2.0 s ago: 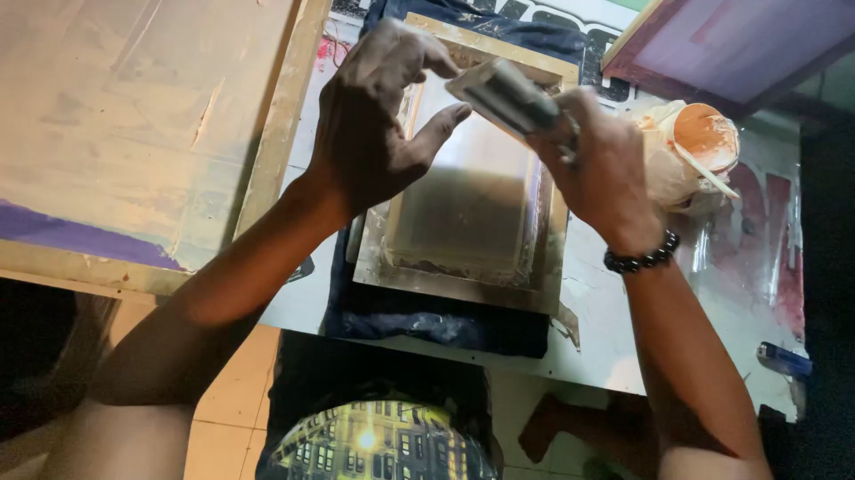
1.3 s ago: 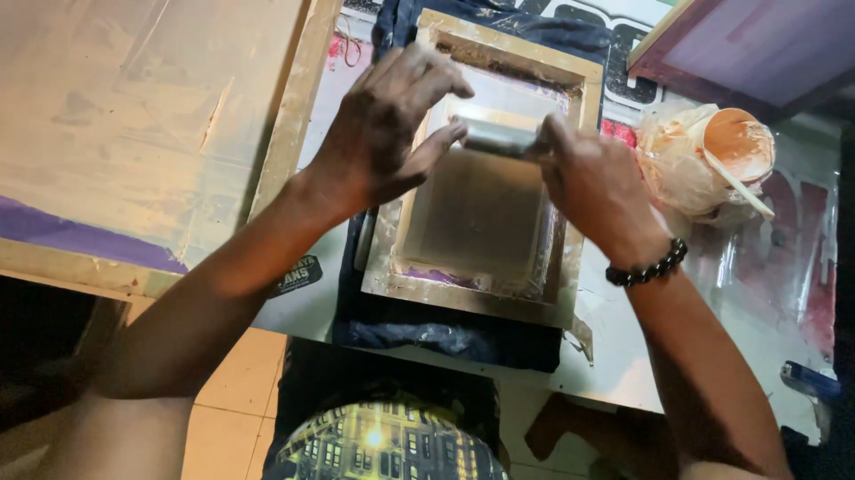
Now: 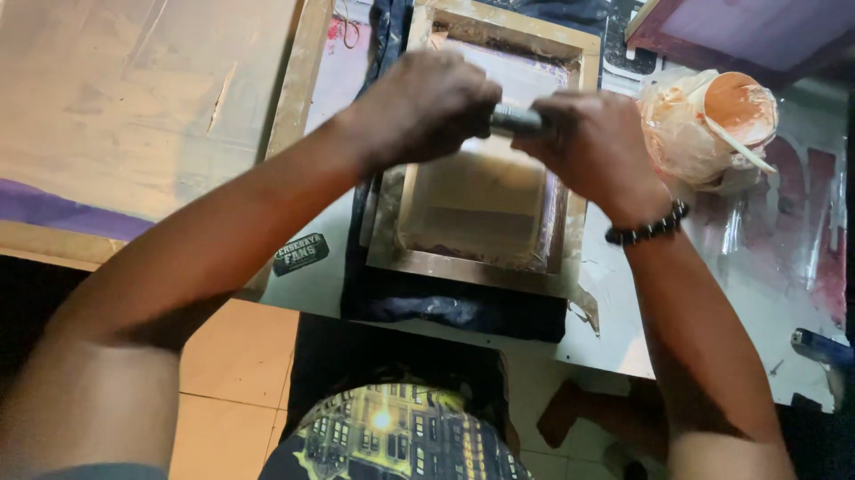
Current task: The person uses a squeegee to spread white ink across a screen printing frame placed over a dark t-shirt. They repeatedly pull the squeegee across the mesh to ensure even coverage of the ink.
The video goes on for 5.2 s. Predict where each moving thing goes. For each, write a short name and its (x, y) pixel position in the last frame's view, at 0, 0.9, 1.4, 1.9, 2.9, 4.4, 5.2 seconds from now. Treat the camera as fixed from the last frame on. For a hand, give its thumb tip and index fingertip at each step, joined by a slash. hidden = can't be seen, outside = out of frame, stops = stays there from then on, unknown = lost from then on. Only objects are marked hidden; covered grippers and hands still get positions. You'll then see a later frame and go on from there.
metal-handled squeegee: (513, 123) (484, 123) (502, 158) (514, 110) (512, 134) (512, 191) (502, 74)
left hand: (475, 108)/(472, 118) (458, 126)/(445, 117) (466, 143)/(457, 152) (473, 104)/(473, 114) (480, 115)/(466, 132) (462, 184)/(473, 178) (442, 68)/(469, 58)
right hand: (510, 142)/(538, 136) (492, 144)/(516, 137) (500, 172)/(526, 172) (555, 125)/(536, 116) (517, 142)/(534, 140) (521, 218)/(544, 199) (508, 97)/(520, 77)

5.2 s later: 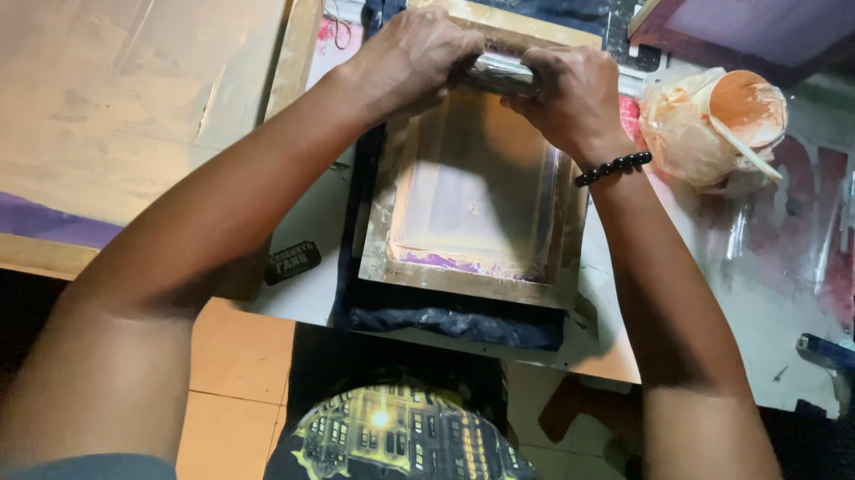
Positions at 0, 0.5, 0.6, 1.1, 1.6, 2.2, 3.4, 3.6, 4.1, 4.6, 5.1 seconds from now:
metal-handled squeegee: (501, 75) (480, 246) (490, 214) (503, 167) (508, 74) (504, 198) (476, 264) (510, 141) (520, 96) (497, 107) (499, 253)
left hand: (438, 69)/(467, 58) (433, 252)/(433, 242) (435, 209)/(438, 208) (452, 155)/(466, 160) (447, 70)/(471, 67) (442, 193)/(459, 183) (422, 269)/(428, 261) (464, 125)/(461, 139) (465, 81)/(475, 91) (442, 98)/(455, 99) (454, 243)/(452, 239)
right hand: (508, 97)/(520, 77) (505, 260)/(507, 237) (514, 231)/(518, 212) (544, 194)/(523, 161) (513, 94)/(522, 73) (522, 224)/(535, 203) (505, 281)/(508, 258) (514, 158)/(538, 148) (564, 121)/(557, 111) (509, 120)/(525, 114) (526, 275)/(524, 247)

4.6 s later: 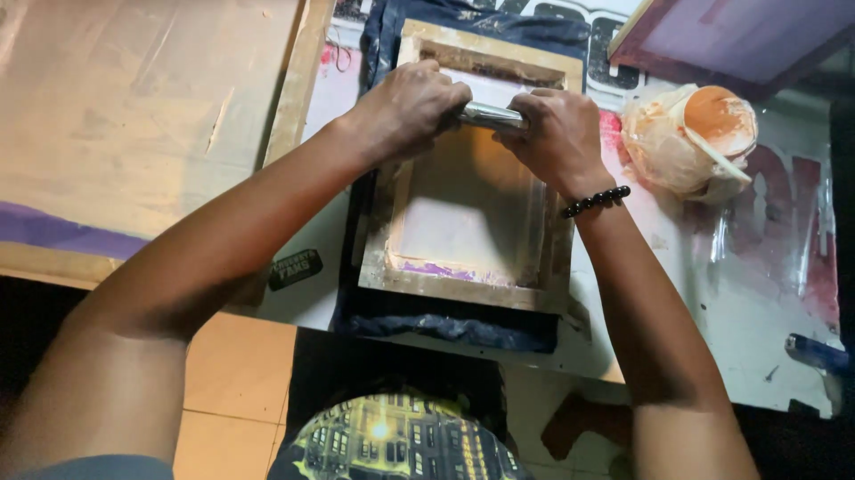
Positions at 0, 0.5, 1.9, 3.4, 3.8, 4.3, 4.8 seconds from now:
metal-handled squeegee: (489, 119) (493, 254) (494, 248) (497, 120) (519, 110) (498, 166) (508, 124)
left hand: (437, 111)/(449, 112) (450, 244)/(448, 240) (451, 241)/(448, 230) (454, 129)/(456, 115) (473, 94)/(472, 111) (448, 150)/(450, 158) (462, 112)/(464, 118)
right hand: (500, 131)/(515, 125) (520, 275)/(518, 249) (515, 268)/(517, 240) (527, 140)/(519, 119) (563, 134)/(552, 121) (509, 169)/(527, 170) (515, 148)/(533, 133)

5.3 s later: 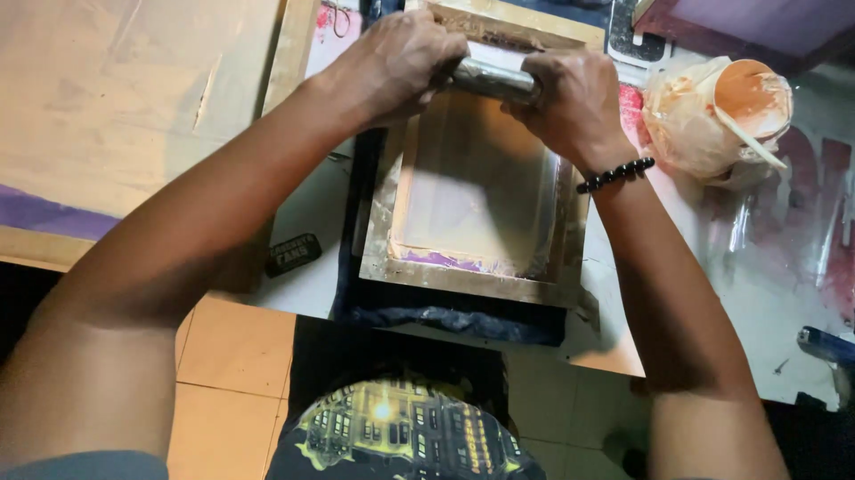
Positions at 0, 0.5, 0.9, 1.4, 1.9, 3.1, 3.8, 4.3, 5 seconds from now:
metal-handled squeegee: (490, 80) (483, 249) (508, 107) (531, 51) (504, 211) (485, 188) (502, 127) (526, 50) (510, 221)
left hand: (431, 72)/(449, 65) (437, 244)/(434, 244) (468, 86)/(453, 107) (486, 31)/(484, 38) (463, 201)/(453, 195) (424, 178)/(432, 177) (466, 118)/(457, 128) (474, 58)/(487, 31) (455, 205)/(466, 201)
right hand: (508, 99)/(521, 90) (511, 265)/(516, 243) (556, 114)/(525, 99) (578, 82)/(580, 71) (544, 228)/(539, 204) (509, 201)/(526, 197) (556, 150)/(543, 141) (558, 90)/(565, 63) (539, 249)/(551, 233)

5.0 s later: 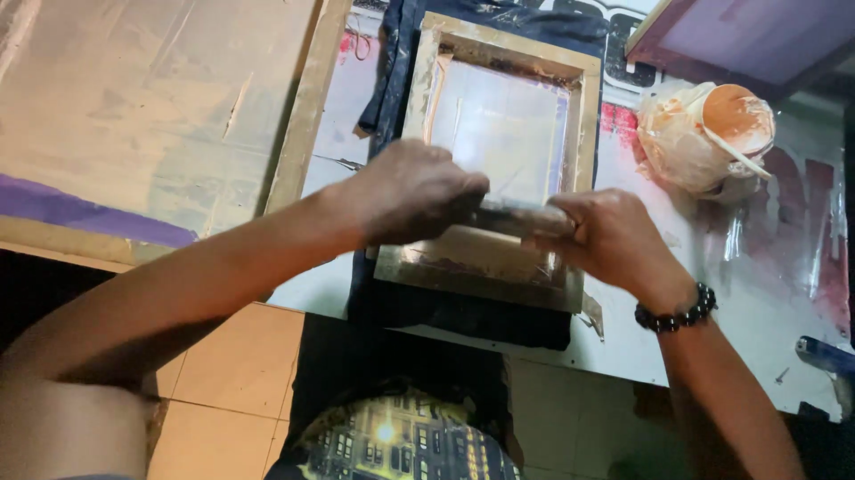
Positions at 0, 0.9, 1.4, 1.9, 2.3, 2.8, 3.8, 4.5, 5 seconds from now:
metal-handled squeegee: (513, 217) (492, 168) (521, 132) (522, 129) (522, 91) (516, 231) (492, 177) (501, 126) (525, 73)
left hand: (462, 201)/(472, 198) (460, 159)/(438, 156) (483, 118)/(466, 121) (481, 116)/(469, 122) (466, 87)/(480, 76) (451, 218)/(467, 203) (442, 168)/(433, 165) (464, 117)/(448, 131) (469, 65)/(483, 52)
right hand: (541, 245)/(552, 230) (507, 186)/(532, 184) (538, 148)/(566, 152) (564, 156)/(565, 145) (536, 115)/(557, 99) (551, 257)/(557, 234) (515, 187)/(533, 190) (551, 149)/(533, 131) (567, 107)/(574, 89)

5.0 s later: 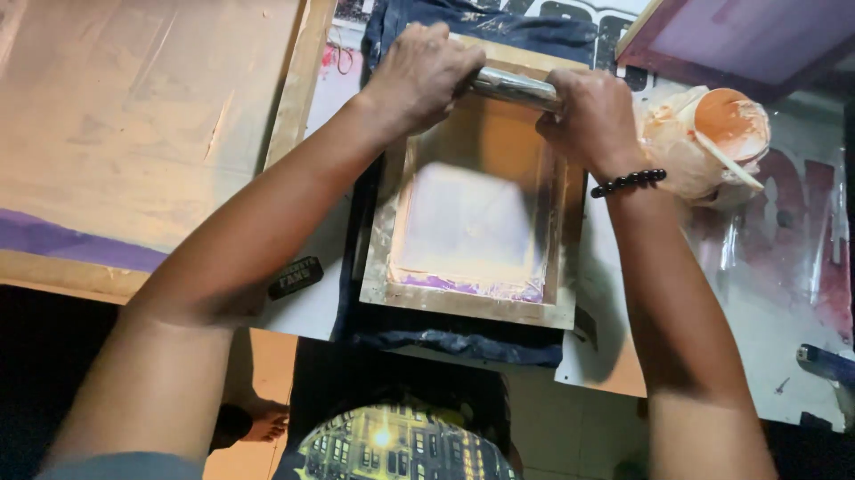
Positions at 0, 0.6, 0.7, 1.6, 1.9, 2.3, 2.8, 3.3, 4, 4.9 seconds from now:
metal-handled squeegee: (512, 89) (501, 254) (501, 188) (478, 213) (482, 264) (502, 125) (573, 114) (586, 199) (628, 206) (611, 213)
left hand: (454, 83)/(467, 70) (431, 245)/(442, 235) (460, 172)/(444, 173) (427, 203)/(417, 206) (431, 264)/(417, 249) (463, 112)/(451, 119) (454, 125)/(451, 59) (481, 238)/(487, 191) (517, 268)/(528, 208) (546, 274)/(555, 176)
right hand: (555, 121)/(562, 104) (526, 275)/(554, 267) (523, 211)/(546, 201) (509, 227)/(525, 225) (509, 279)/(534, 267) (538, 138)/(535, 117) (600, 150)/(606, 122) (622, 209)/(588, 220) (643, 238)/(579, 200) (643, 242)/(614, 262)

